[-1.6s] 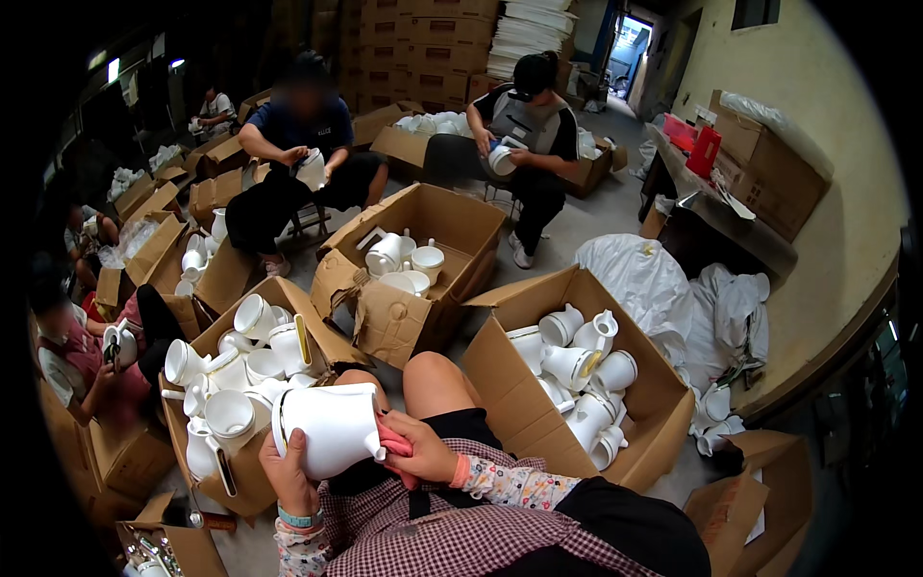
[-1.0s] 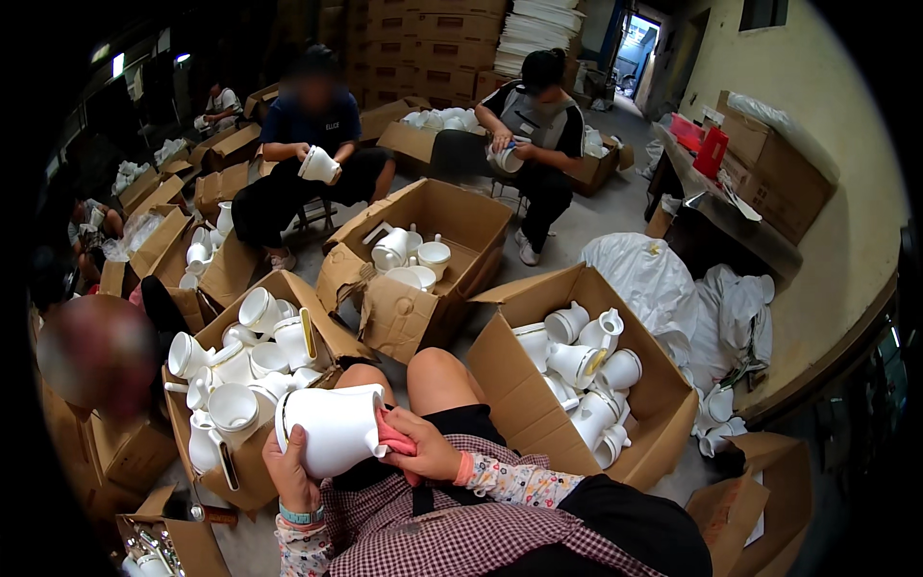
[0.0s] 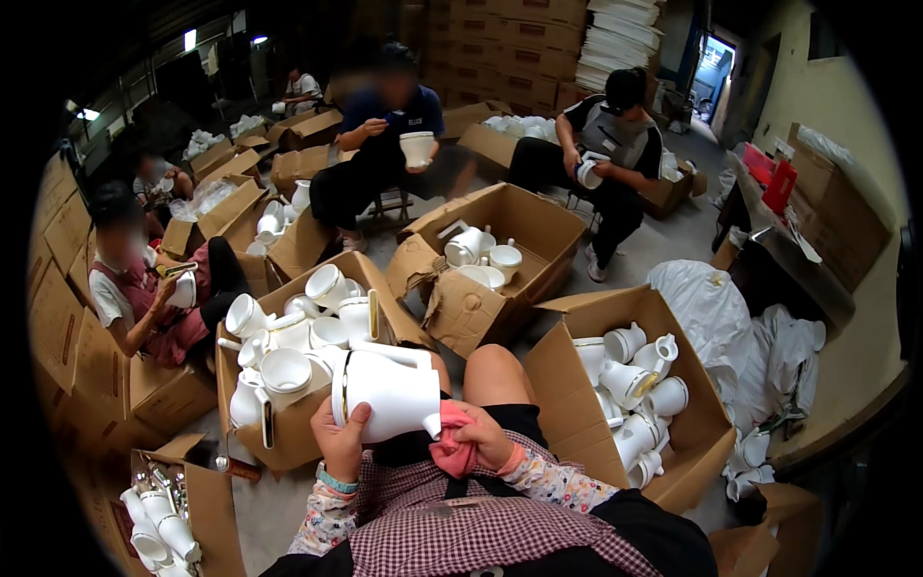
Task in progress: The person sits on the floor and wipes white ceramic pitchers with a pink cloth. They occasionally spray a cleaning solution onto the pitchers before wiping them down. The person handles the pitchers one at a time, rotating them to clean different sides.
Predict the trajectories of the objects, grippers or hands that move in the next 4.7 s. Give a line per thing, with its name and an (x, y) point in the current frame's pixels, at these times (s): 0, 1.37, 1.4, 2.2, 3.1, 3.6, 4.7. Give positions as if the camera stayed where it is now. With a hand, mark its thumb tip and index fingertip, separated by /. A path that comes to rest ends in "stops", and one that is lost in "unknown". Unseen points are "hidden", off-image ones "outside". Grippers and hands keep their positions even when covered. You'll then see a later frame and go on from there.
white pitcher with gold band: (387, 395) (392, 396) (390, 396) (342, 378) (382, 388) (413, 461) (429, 445)
pink cloth: (453, 440) (461, 415) (459, 416) (475, 415) (485, 404) (467, 430) (467, 412)
left hand: (366, 404)/(362, 393) (401, 415)/(398, 405) (399, 416)/(396, 406) (326, 389)/(322, 374) (306, 393)/(347, 369) (360, 422)/(385, 424) (459, 453)/(436, 401)
right hand: (454, 433)/(430, 411) (450, 397)/(452, 372) (448, 399)/(450, 370) (471, 388)/(467, 373) (495, 375)/(485, 362) (455, 441)/(449, 433) (458, 412)/(467, 404)

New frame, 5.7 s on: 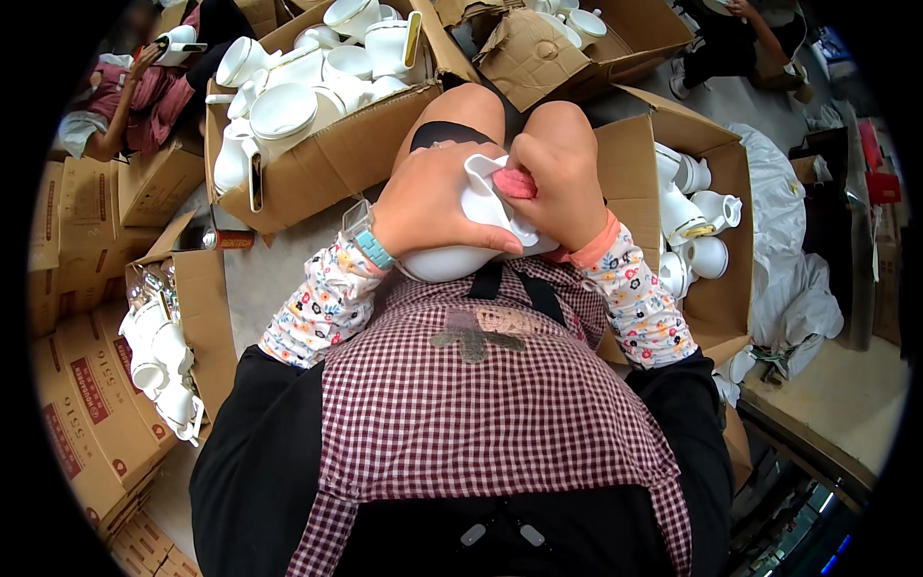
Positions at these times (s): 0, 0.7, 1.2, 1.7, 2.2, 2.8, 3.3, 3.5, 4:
white pitcher with gold band: (469, 224) (473, 226) (477, 228) (471, 234) (474, 234) (482, 238) (478, 234) (469, 234) (461, 240)
pink cloth: (515, 183) (528, 196) (529, 211) (505, 200) (526, 192) (537, 221) (519, 261) (521, 235) (489, 233)
left hand: (509, 250)/(505, 164) (509, 260)/(504, 174) (508, 264)/(500, 177) (512, 271)/(505, 186) (516, 265)/(510, 182) (512, 277)/(508, 185) (500, 285)/(500, 191) (486, 286)/(493, 185) (489, 282)/(494, 190)
right hand: (505, 178)/(520, 169) (522, 191)/(538, 183) (525, 208)/(541, 201) (506, 195)/(509, 178) (520, 191)/(525, 150) (532, 225)/(543, 172) (536, 271)/(519, 256) (537, 253)/(528, 244) (486, 240)/(471, 218)

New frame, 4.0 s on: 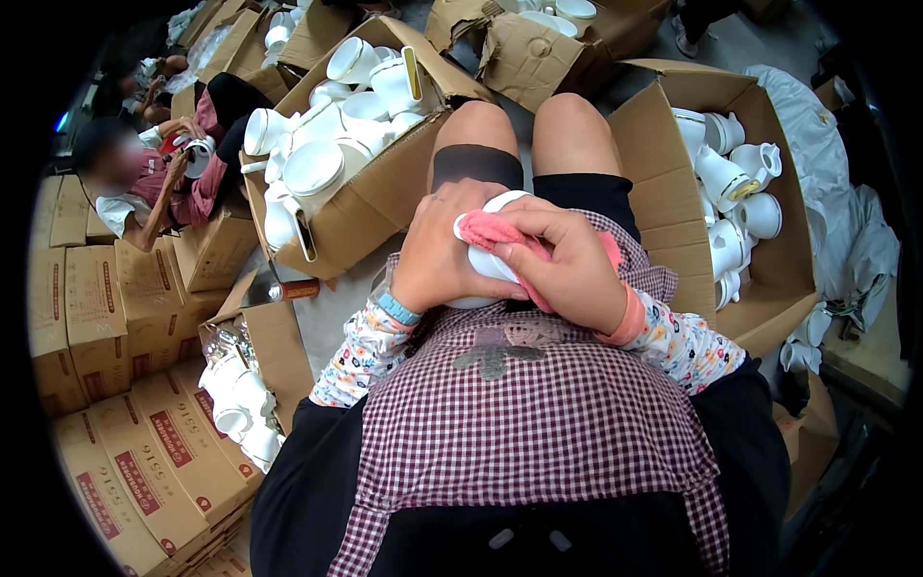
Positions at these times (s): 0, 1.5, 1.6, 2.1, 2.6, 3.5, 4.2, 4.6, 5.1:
white pitcher with gold band: (487, 252) (486, 220) (484, 230) (485, 262) (491, 253) (426, 182) (734, 207) stops
pink cloth: (505, 241) (505, 145) (516, 154) (479, 262) (495, 198) (537, 215) (657, 193) (632, 85) (635, 62)
left hand: (523, 287)/(508, 199) (455, 162)/(455, 156) (442, 167)/(448, 172) (423, 185)/(459, 191) (428, 173)/(453, 197) (396, 211)/(414, 169) (417, 189)/(427, 193) (451, 173)/(440, 171) (427, 194)/(419, 192)
right hand: (503, 248)/(485, 231) (517, 131)/(493, 138) (528, 120)/(500, 128) (461, 264)/(457, 248) (493, 193)/(504, 185) (530, 220)/(553, 126) (680, 142)/(665, 141) (600, 47)/(598, 45) (560, 59)/(558, 53)

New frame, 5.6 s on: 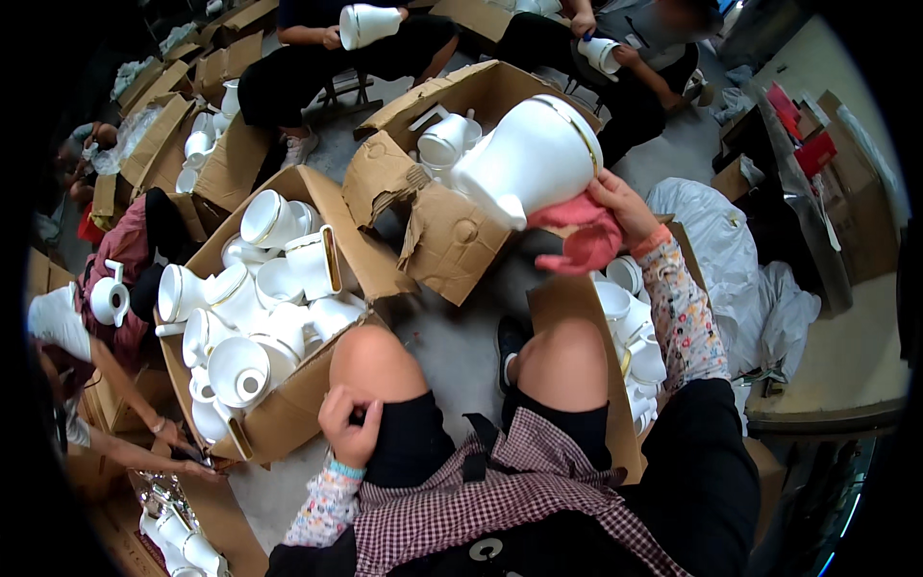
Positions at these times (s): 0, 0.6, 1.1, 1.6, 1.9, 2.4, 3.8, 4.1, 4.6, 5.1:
white pitcher with gold band: (531, 159) (459, 505) (450, 452) (463, 457) (450, 457) (458, 464) (463, 467) (460, 462) (471, 460) (460, 457)
pink cloth: (577, 235) (556, 440) (560, 417) (591, 453) (455, 441) (430, 421) (457, 453) (424, 433) (443, 472) (497, 472)
left hand: (377, 402)/(369, 408) (409, 511)/(405, 484) (404, 447)/(411, 439) (428, 469)/(434, 442) (423, 453)/(433, 432) (414, 456)/(428, 446) (420, 507)/(422, 436) (404, 499)/(418, 422) (415, 500)/(426, 429) (434, 472)/(438, 447)
right hand: (592, 179)/(571, 171) (548, 397)/(529, 362) (564, 421)/(552, 383) (593, 442)/(584, 421) (445, 441)/(444, 423) (434, 433)/(429, 402) (450, 462)/(445, 444) (434, 452)/(423, 423) (447, 495)/(435, 466) (514, 480)/(498, 458)

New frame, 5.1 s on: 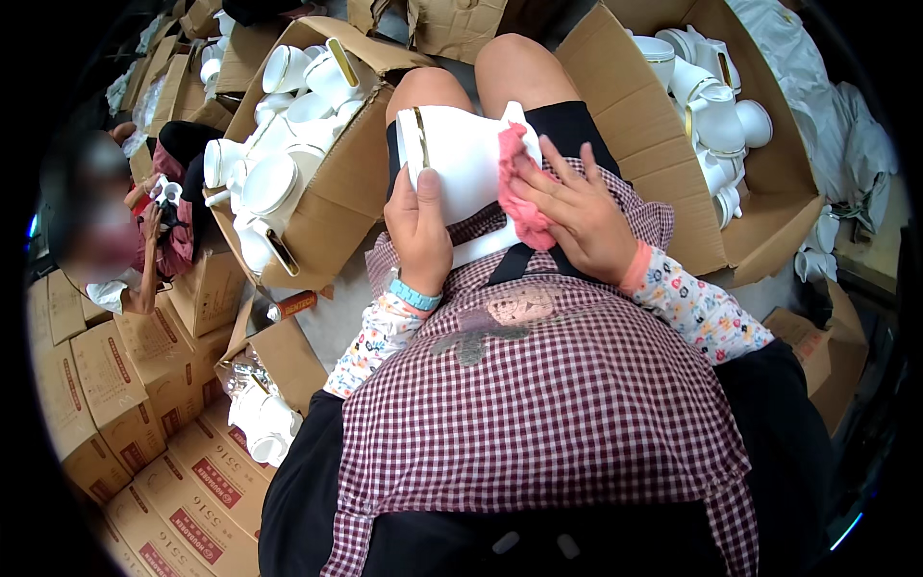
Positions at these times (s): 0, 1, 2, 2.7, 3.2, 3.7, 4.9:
white pitcher with gold band: (464, 163) (455, 166) (434, 200) (436, 202) (438, 202) (438, 202) (439, 178)
pink cloth: (521, 188) (522, 199) (537, 211) (538, 213) (540, 212) (540, 212) (529, 191)
left hand: (425, 173)/(441, 159) (417, 198)/(424, 174) (430, 269)/(426, 236) (435, 271)/(425, 235) unknown
right hand: (547, 202)/(515, 165) (547, 209)/(529, 183) (483, 196)/(489, 142) (484, 200)/(483, 150) (489, 194)/(485, 147) (490, 190)/(483, 152) (530, 178)/(524, 154)

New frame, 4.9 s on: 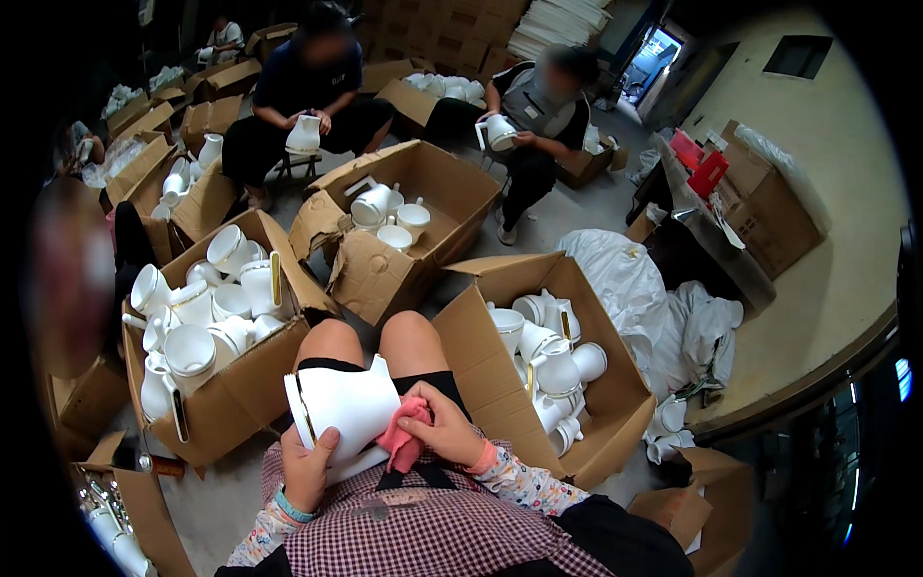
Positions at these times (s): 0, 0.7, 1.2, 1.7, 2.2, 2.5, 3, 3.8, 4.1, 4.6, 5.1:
white pitcher with gold band: (346, 411) (342, 406) (343, 407) (336, 406) (341, 394) (351, 408) (349, 416) (350, 417) (317, 393) (286, 384) (342, 457)
pink cloth: (405, 431) (420, 427) (417, 429) (423, 415) (397, 423) (396, 440) (397, 442) (398, 437) (405, 426) (411, 404) (385, 431)
left hand: (333, 431)/(334, 418) (328, 426)/(330, 413) (330, 426)/(331, 413) (324, 425)/(326, 412) (345, 443)/(347, 434) (355, 454)/(352, 441) (366, 462)/(359, 445) (379, 469)/(368, 451) (322, 459)/(307, 439) (265, 464)/(257, 436) (281, 417)/(306, 412)
right hand: (407, 422)/(405, 405) (437, 417)/(431, 409) (445, 431)/(437, 430) (456, 402)/(451, 395) (403, 396)/(405, 356) (388, 411)/(389, 363) (383, 413)/(389, 367) (394, 399)/(401, 368) (423, 384)/(408, 362) (438, 368)/(428, 345) (349, 411)/(342, 361)

